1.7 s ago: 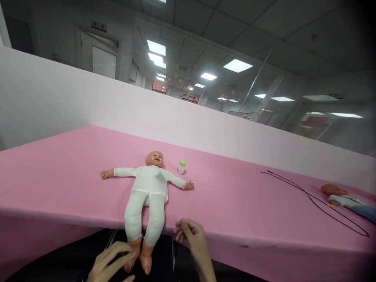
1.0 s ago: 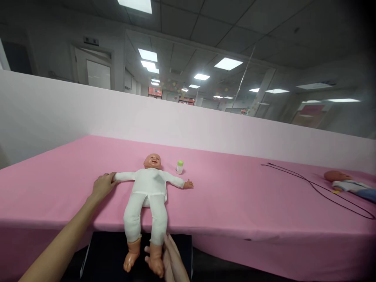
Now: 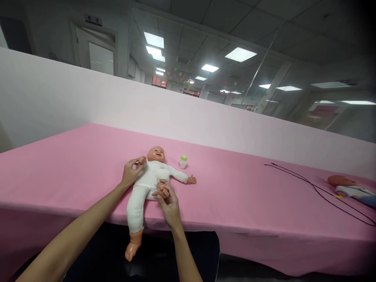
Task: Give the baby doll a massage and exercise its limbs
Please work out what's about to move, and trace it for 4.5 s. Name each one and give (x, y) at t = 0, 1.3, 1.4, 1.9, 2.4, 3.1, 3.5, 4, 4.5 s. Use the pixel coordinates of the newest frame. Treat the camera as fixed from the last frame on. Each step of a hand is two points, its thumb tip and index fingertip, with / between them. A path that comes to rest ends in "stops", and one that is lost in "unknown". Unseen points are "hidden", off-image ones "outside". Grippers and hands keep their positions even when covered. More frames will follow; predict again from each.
left hand: (144, 163)/(144, 162) (126, 155)/(128, 161) (126, 156)/(128, 161) (144, 164)/(143, 165) (139, 160)/(138, 163) (128, 156)/(130, 161) (147, 168)/(145, 168) (140, 162)/(138, 163) (129, 157)/(131, 161)
right hand: (158, 194)/(160, 186) (159, 260)/(155, 242) (160, 257)/(155, 244) (165, 194)/(168, 183) (169, 224)/(166, 206) (166, 240)/(163, 218) (160, 190)/(163, 179) (167, 204)/(167, 190) (159, 248)/(155, 228)

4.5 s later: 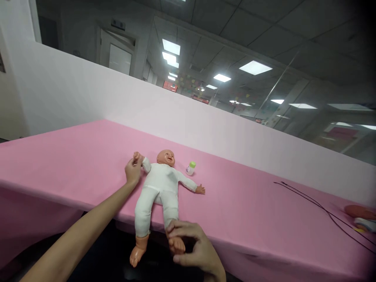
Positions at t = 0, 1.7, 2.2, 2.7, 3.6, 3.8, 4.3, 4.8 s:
left hand: (141, 158)/(141, 162) (135, 159)/(128, 152) (132, 162)/(134, 162) (144, 167)/(148, 163) (150, 169)/(153, 170) (155, 169)/(157, 166) (159, 168)/(157, 171) (162, 166)/(159, 168)
right hand: (170, 260)/(166, 237) (206, 205)/(203, 196) (191, 224)/(191, 222) (165, 260)/(165, 250) (176, 170)/(171, 171) (175, 171)/(172, 168) (172, 171)/(172, 169) (175, 172)/(173, 171)

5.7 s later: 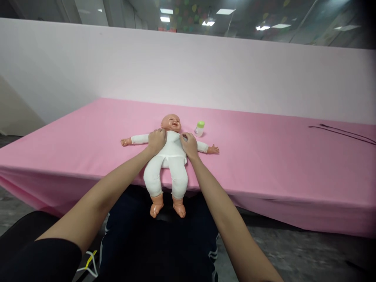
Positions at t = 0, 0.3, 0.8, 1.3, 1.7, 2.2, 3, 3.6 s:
left hand: (165, 132)/(163, 135) (165, 132)/(163, 135) (165, 132)/(163, 135) (165, 132)/(164, 136) (161, 154)/(163, 149) (162, 178)/(159, 159) (163, 160)/(164, 155) (162, 160)/(169, 150)
right hand: (181, 135)/(179, 136) (181, 135)/(179, 137) (181, 135)/(180, 136) (182, 135)/(180, 137) (182, 135)/(180, 136) (183, 136)/(180, 137) (190, 133)/(188, 131) (195, 137)/(193, 143)

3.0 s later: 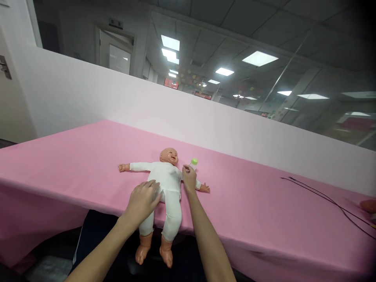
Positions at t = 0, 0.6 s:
right hand: (185, 168)/(183, 166) (188, 173)/(186, 178)

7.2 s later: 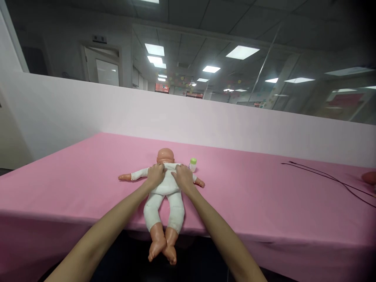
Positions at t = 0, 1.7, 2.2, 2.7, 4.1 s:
right hand: (172, 172)/(174, 171) (171, 182)/(167, 184) (176, 189)/(171, 192) (174, 174)/(173, 176) (173, 174)/(171, 172)

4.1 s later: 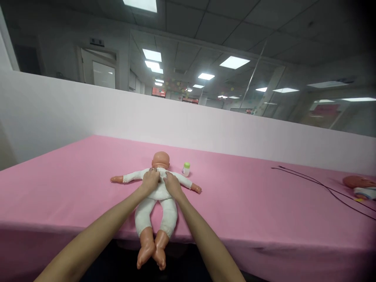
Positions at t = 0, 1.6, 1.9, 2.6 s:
right hand: (167, 178)/(165, 176) (163, 185)/(159, 188) (163, 194)/(161, 196) (163, 173)/(164, 173)

